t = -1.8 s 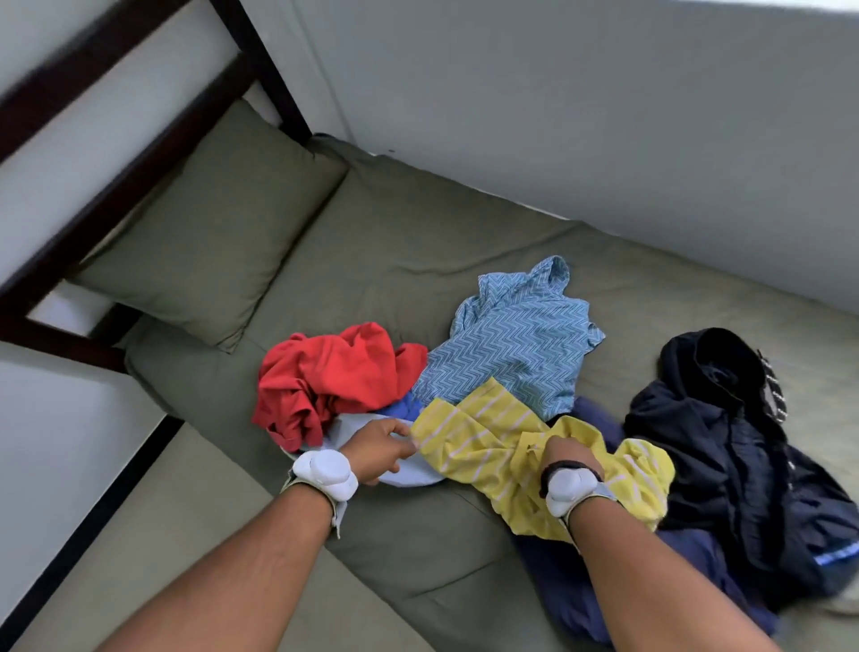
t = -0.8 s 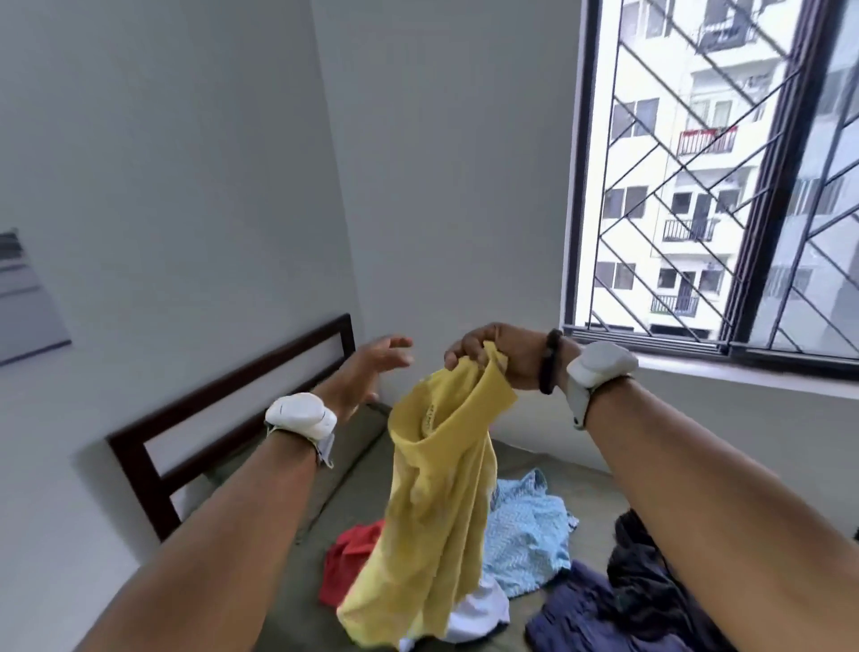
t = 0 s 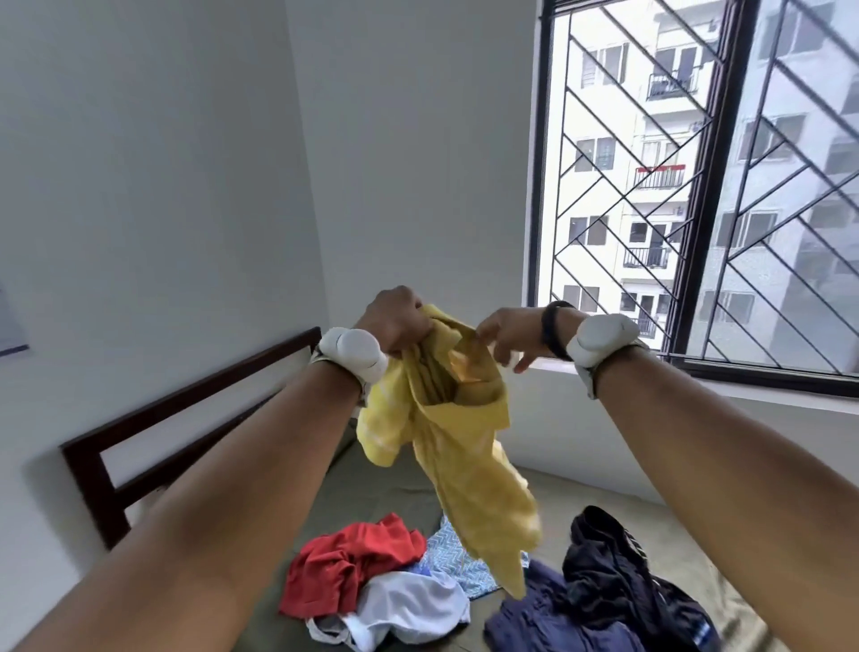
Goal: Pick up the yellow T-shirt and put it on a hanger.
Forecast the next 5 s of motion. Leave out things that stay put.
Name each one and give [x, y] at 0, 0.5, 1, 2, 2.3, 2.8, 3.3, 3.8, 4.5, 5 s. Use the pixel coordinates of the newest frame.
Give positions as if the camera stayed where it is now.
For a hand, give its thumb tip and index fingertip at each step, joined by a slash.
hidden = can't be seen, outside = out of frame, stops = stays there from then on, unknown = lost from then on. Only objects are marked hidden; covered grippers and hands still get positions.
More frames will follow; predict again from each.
yellow striped polo T-shirt: [456, 444] [445, 436] [490, 489] [674, 585] [673, 596] [670, 563] [574, 472] [479, 442] [473, 459] [454, 431]
metal wire hanger: hidden hidden hidden outside outside outside [644, 407] [520, 354] [492, 332] [467, 319]
left hand: [417, 323]/[418, 329] [451, 317]/[465, 298] [435, 329]/[439, 328] [677, 539]/[686, 560] [675, 552]/[677, 574] [671, 516]/[668, 532] [569, 379]/[568, 379] [483, 337]/[482, 329] [476, 291]/[452, 324] [447, 299]/[426, 310]
right hand: [501, 363]/[476, 358] [467, 315]/[468, 295] [531, 302]/[555, 321] outside outside [763, 644]/outside [641, 382]/[636, 391] [516, 336]/[511, 338] [510, 319]/[528, 302] [487, 353]/[487, 356]

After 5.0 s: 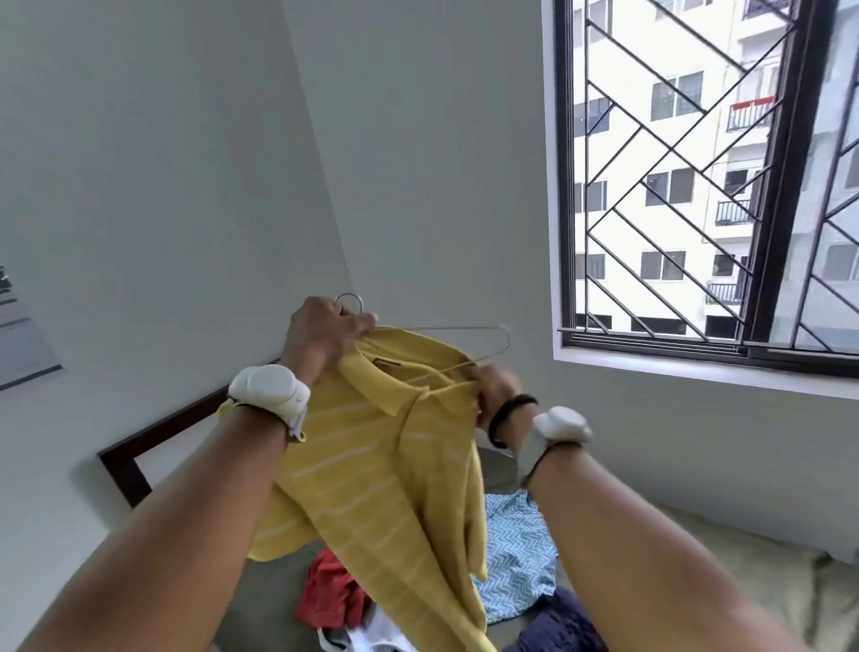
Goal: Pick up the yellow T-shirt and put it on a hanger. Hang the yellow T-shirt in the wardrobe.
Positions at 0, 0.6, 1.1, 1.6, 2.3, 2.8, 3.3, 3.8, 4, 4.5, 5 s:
yellow striped polo T-shirt: [389, 477] [386, 487] [386, 468] [403, 467] [358, 483] outside outside outside outside outside outside
metal wire hanger: [389, 344] [378, 341] [388, 321] [447, 294] [307, 327] outside outside outside outside outside outside
left hand: [377, 315]/[344, 333] [386, 313]/[346, 329] [378, 330]/[365, 319] [235, 346]/[244, 342] [199, 343]/[205, 341] outside outside outside outside unknown
right hand: [445, 374]/[448, 376] [413, 327]/[426, 316] [392, 291]/[385, 296] [462, 273]/[440, 270] [311, 291]/[293, 298] outside outside outside outside outside outside

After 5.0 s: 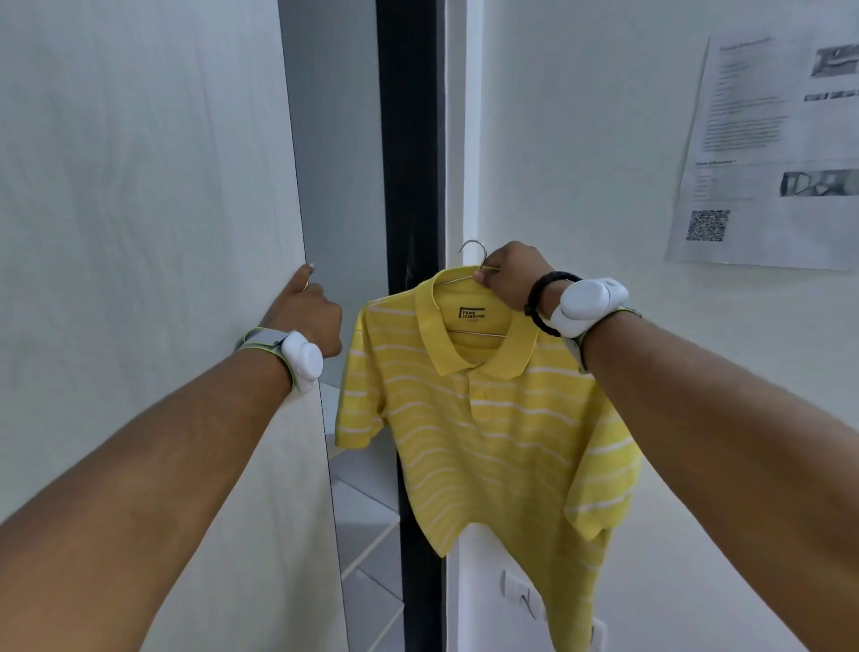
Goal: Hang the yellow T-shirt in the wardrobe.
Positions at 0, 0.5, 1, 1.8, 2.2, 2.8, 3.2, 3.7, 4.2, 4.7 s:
yellow striped polo T-shirt: [490, 437] [451, 496] [397, 519] [265, 312] [244, 218] [278, 124] [306, 99] [312, 116] [282, 153] hidden
metal wire hanger: [481, 282] [437, 302] [357, 309] [253, 97] [189, 34] outside outside outside outside hidden
pale sliding wardrobe door: [154, 309] outside outside outside hidden hidden hidden hidden hidden hidden
left hand: [324, 334]/[316, 339] [177, 413]/[178, 412] outside/[2, 449] [152, 109]/[166, 131] [121, 56]/[136, 72] [231, 56]/[231, 60] [237, 52]/[236, 62] [260, 89]/[256, 99] [316, 190]/[315, 202] [647, 482]/[643, 489]
right hand: [475, 270]/[481, 282] [407, 280]/[415, 295] [334, 293]/[341, 306] [292, 107]/[313, 139] [329, 86]/[339, 119] outside outside outside [326, 306]/[334, 299] [711, 587]/[729, 570]

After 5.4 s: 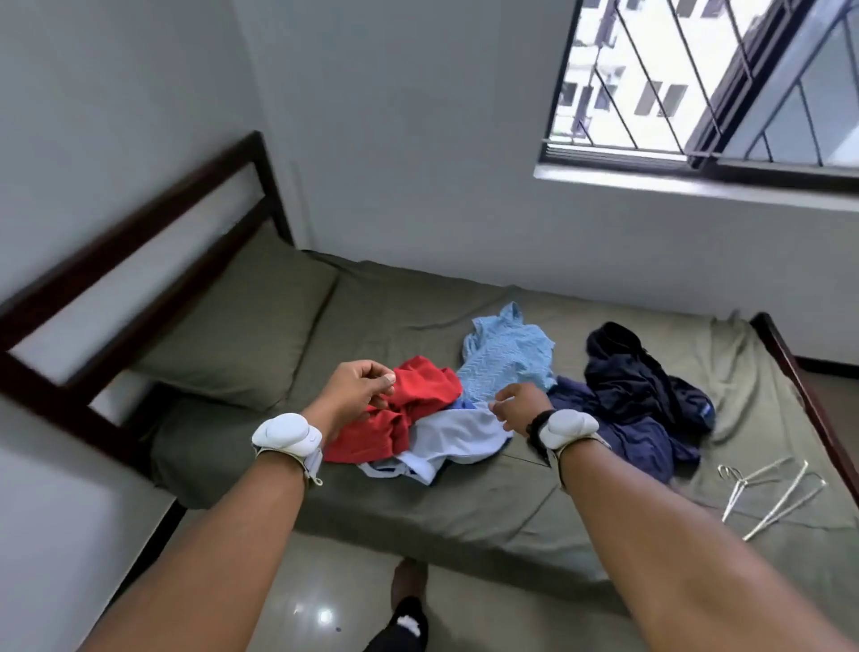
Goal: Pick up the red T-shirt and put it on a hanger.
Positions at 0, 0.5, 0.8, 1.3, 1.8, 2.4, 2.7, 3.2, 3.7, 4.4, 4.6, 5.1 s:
red polo T-shirt: [400, 406] [400, 406] [393, 405] [332, 406] [303, 375] [300, 424] [385, 455] [478, 541] [593, 629] [676, 467] [682, 463] [673, 463]
left hand: [392, 380]/[391, 383] [386, 362]/[388, 363] [370, 394]/[376, 396] [317, 425]/[303, 408] [181, 406]/[172, 427] [289, 364]/[288, 360] [276, 345]/[293, 346] [572, 513]/[532, 513] [735, 579]/[710, 552] [723, 380]/[716, 388] [728, 389]/[729, 392] [717, 388]/[706, 398]
right hand: [493, 412]/[505, 418] [427, 407]/[428, 401] [417, 402]/[418, 400] [286, 342]/[262, 332] [339, 255]/[335, 256] [312, 252]/[324, 250] [437, 336]/[428, 318] [593, 438]/[617, 448] [727, 402]/[797, 399] [781, 457]/[788, 462] [769, 473]/[769, 478] [752, 469]/[745, 476]

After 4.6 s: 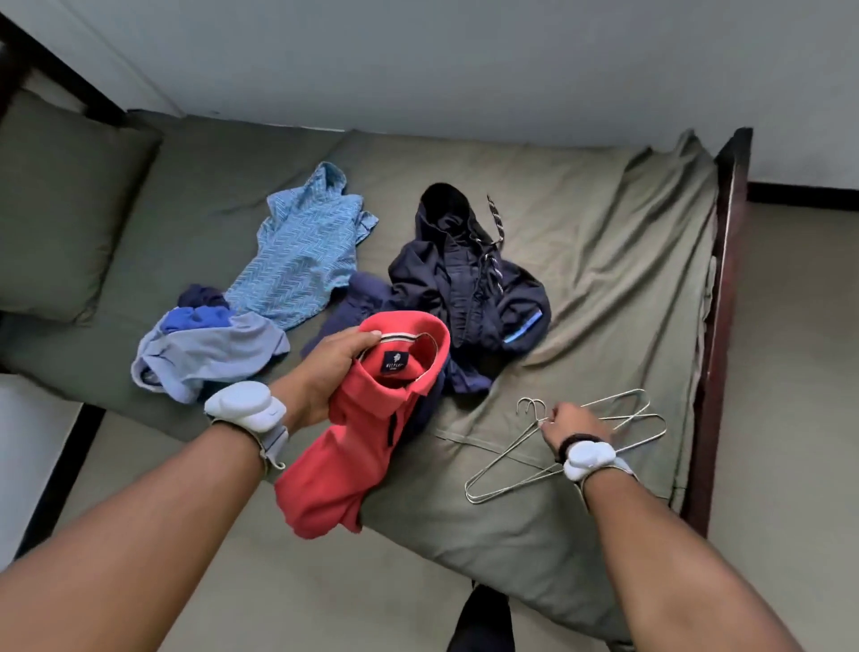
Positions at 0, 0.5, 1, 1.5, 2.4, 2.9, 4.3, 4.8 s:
red polo T-shirt: [362, 423] [381, 410] [334, 437] outside outside outside outside outside
metal wire hanger: [553, 441] [552, 435] [531, 397] outside hidden hidden hidden hidden
left hand: [380, 340]/[393, 341] [390, 331]/[395, 340] [338, 333]/[350, 339] outside unknown
right hand: [544, 424]/[554, 426] [543, 411]/[543, 414] [549, 375]/[547, 392] outside/[0, 188] unknown

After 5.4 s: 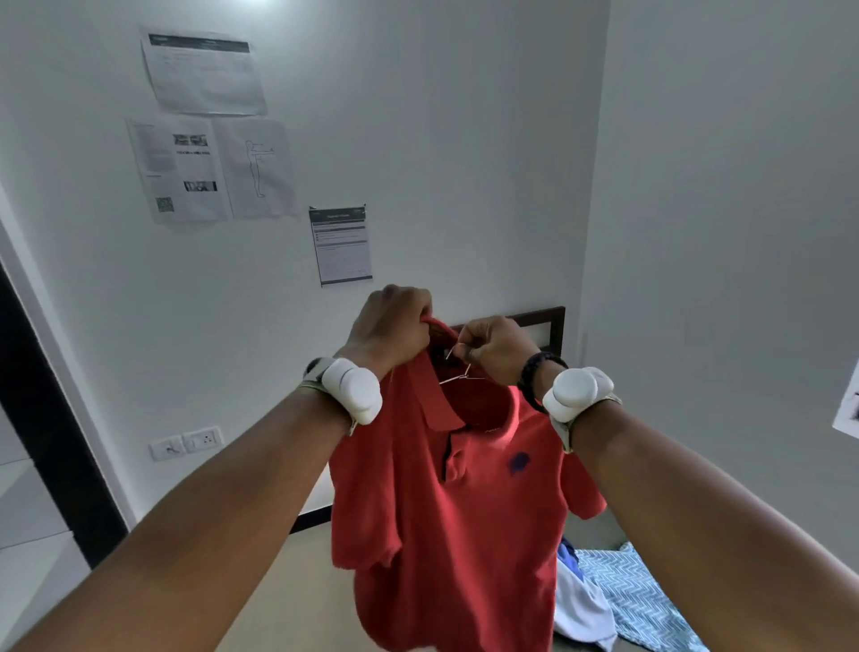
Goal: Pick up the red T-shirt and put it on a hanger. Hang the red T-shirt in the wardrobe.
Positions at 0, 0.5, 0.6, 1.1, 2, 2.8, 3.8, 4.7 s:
red polo T-shirt: [456, 518] [459, 501] [461, 490] [457, 468] [269, 427] [241, 331] [53, 310] outside
metal wire hanger: [466, 376] [486, 367] [491, 360] [460, 332] [274, 290] [213, 231] outside outside
left hand: [415, 327]/[424, 323] [384, 377]/[395, 363] [348, 383]/[362, 368] [372, 304]/[379, 295] [264, 253]/[256, 262] [199, 202]/[195, 210] outside outside
right hand: [457, 352]/[462, 358] [486, 322]/[482, 327] [489, 316]/[486, 321] [460, 295]/[457, 300] [306, 297]/[325, 292] [245, 229]/[244, 229] [69, 221]/[75, 219] outside

